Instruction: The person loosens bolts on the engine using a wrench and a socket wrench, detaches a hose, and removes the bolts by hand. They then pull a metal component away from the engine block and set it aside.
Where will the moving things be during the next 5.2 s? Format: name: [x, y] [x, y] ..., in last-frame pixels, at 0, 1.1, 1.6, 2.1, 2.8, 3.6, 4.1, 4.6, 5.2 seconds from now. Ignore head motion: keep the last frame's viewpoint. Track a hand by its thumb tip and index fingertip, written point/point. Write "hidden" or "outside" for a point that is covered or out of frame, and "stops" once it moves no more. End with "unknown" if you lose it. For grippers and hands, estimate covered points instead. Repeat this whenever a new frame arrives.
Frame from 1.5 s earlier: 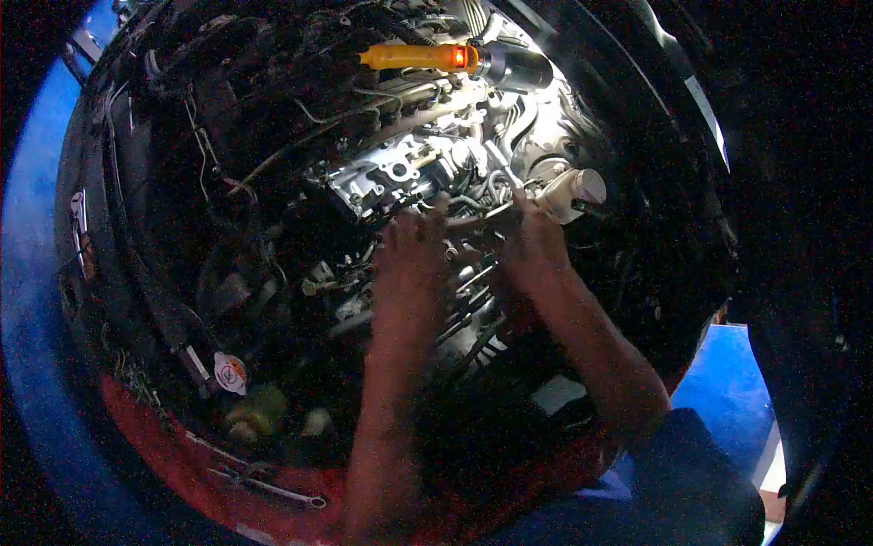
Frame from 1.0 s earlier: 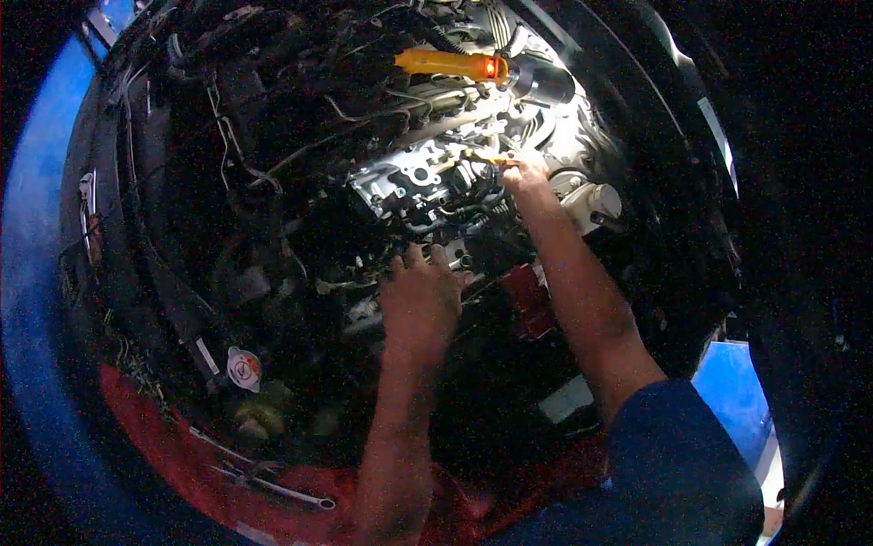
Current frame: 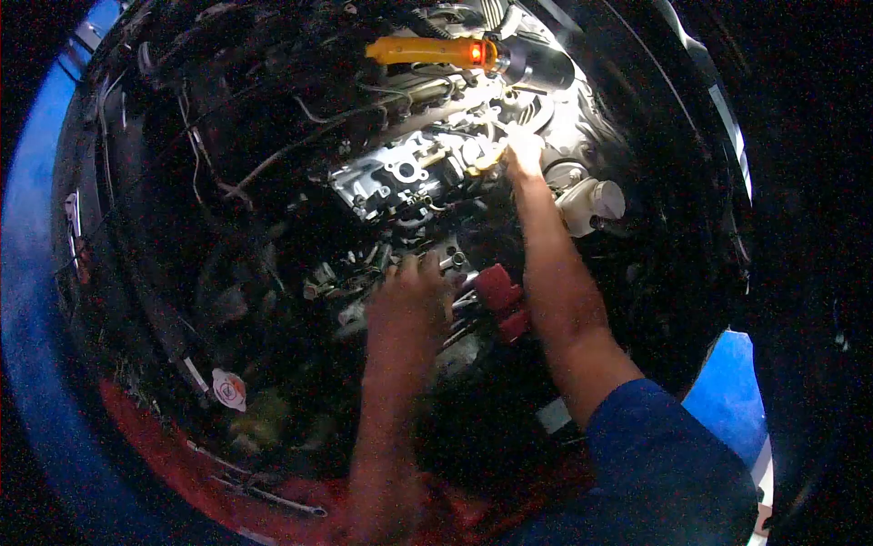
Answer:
metal socket wrench: [496, 154] [500, 159] [495, 156] [513, 130] [504, 141] [506, 139] [500, 141] [489, 151] [507, 135]
left hand: [455, 282]/[430, 260] [502, 154]/[489, 148] [500, 157]/[481, 151] [537, 147]/[534, 142] [455, 295]/[438, 279] [461, 308]/[440, 295] [465, 308]/[446, 302] stops
right hand: [505, 125]/[506, 127] [498, 157]/[506, 162] [501, 153]/[505, 148] [508, 167]/[511, 160] [499, 164]/[500, 142] [494, 157]/[501, 144] [495, 158]/[494, 153] [487, 160]/[489, 150] [498, 157]/[505, 150]

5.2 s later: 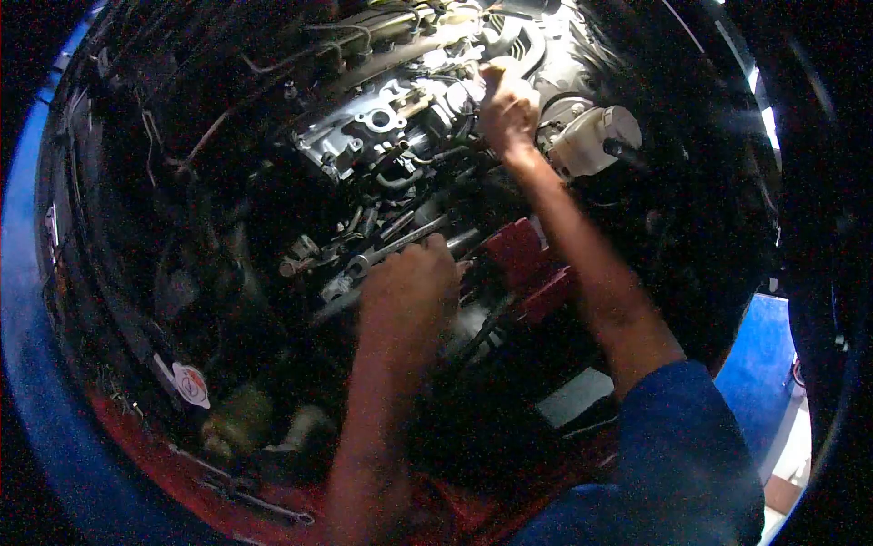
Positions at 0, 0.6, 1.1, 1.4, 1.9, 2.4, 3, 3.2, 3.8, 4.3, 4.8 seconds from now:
metal socket wrench: [492, 71] [514, 62] [497, 56] [508, 55] [499, 57] [476, 78] [513, 61] [478, 74] [512, 62] [479, 66] [489, 64]
right hand: [486, 96]/[492, 88] [486, 104]/[484, 94] [489, 83]/[486, 69] [499, 55]/[510, 53] [486, 88]/[484, 76] [480, 88]/[476, 75] [490, 86]/[484, 79] [487, 93]/[479, 76] [487, 101]/[480, 84] [474, 97]/[479, 77] [470, 97]/[474, 74]

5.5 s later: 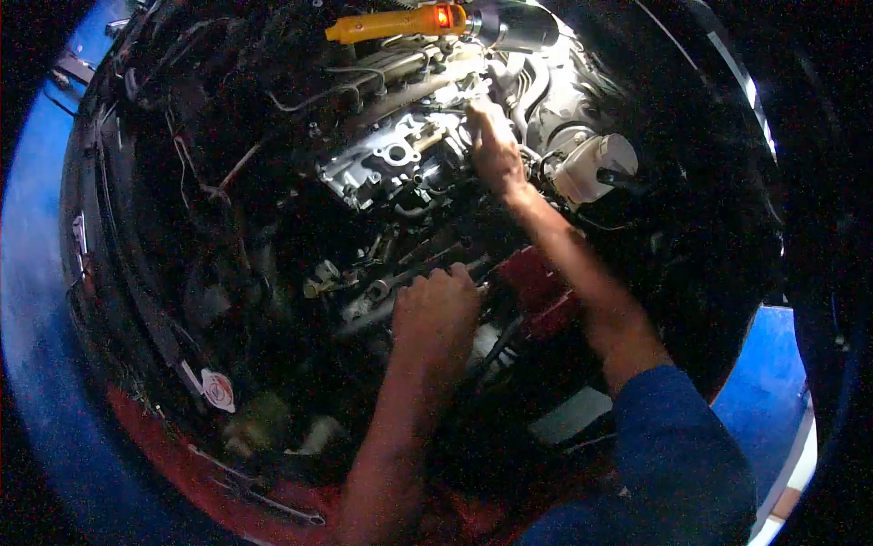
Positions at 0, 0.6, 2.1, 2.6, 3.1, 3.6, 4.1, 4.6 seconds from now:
metal socket wrench: [480, 98] [499, 92] [489, 91] [514, 89] [509, 91] [479, 98] [502, 91] [512, 92]
right hand: [485, 118]/[479, 102] [494, 115]/[492, 109] [487, 119]/[484, 107] [500, 110]/[507, 97] [492, 122]/[491, 116] [481, 111]/[491, 98] [502, 101]/[501, 92] [498, 112]/[500, 95]

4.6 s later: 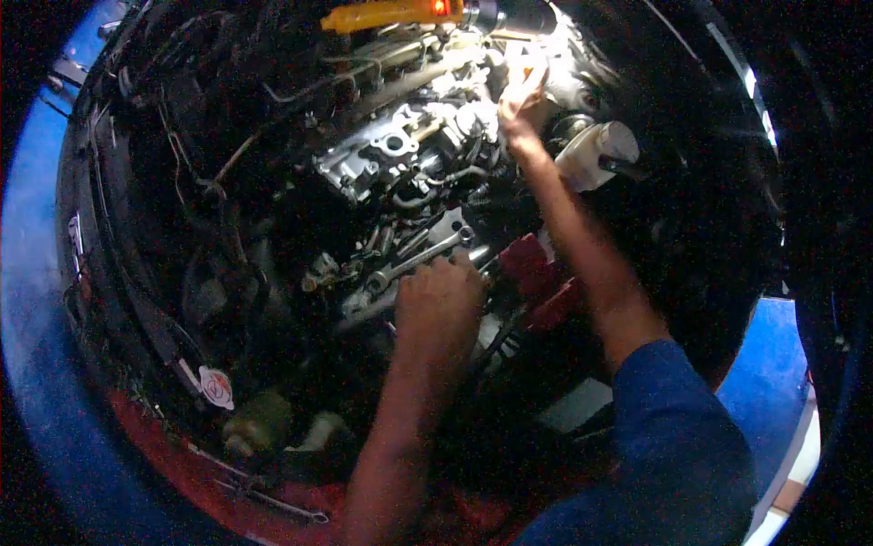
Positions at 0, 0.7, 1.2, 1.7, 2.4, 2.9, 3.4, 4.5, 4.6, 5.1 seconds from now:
metal socket wrench: [510, 82] [499, 82] [515, 80] [501, 85] [512, 83] [500, 86] [477, 91] [509, 84] [484, 89] [478, 94]
right hand: [496, 102]/[498, 85] [489, 103]/[490, 94] [498, 108]/[495, 102] [499, 111]/[496, 110] [503, 112]/[502, 104] [495, 117]/[495, 104] [479, 114]/[481, 96] [496, 110]/[499, 90] [487, 114]/[490, 93] [481, 115]/[481, 95]

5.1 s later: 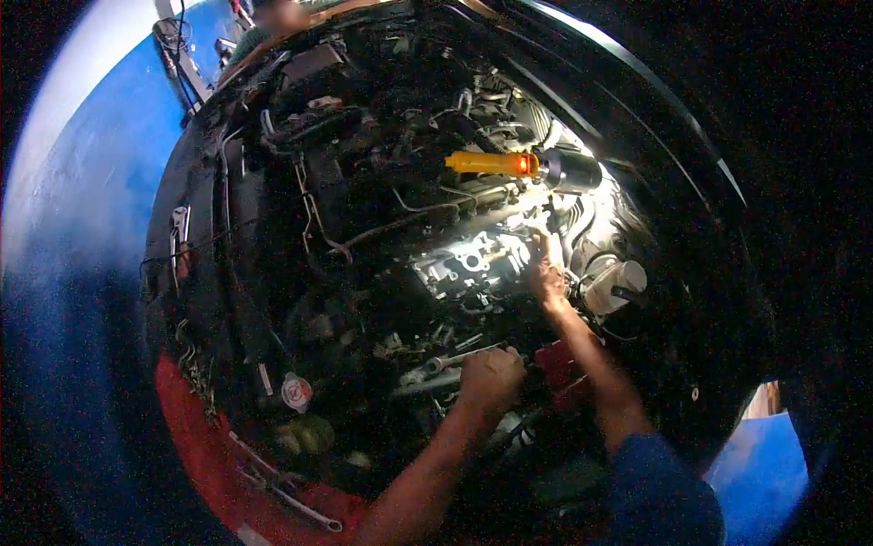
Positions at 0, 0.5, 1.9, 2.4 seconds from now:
right hand: [538, 249]/[541, 233] [535, 250]/[538, 231] [531, 244]/[533, 230] [536, 219]/[537, 222]

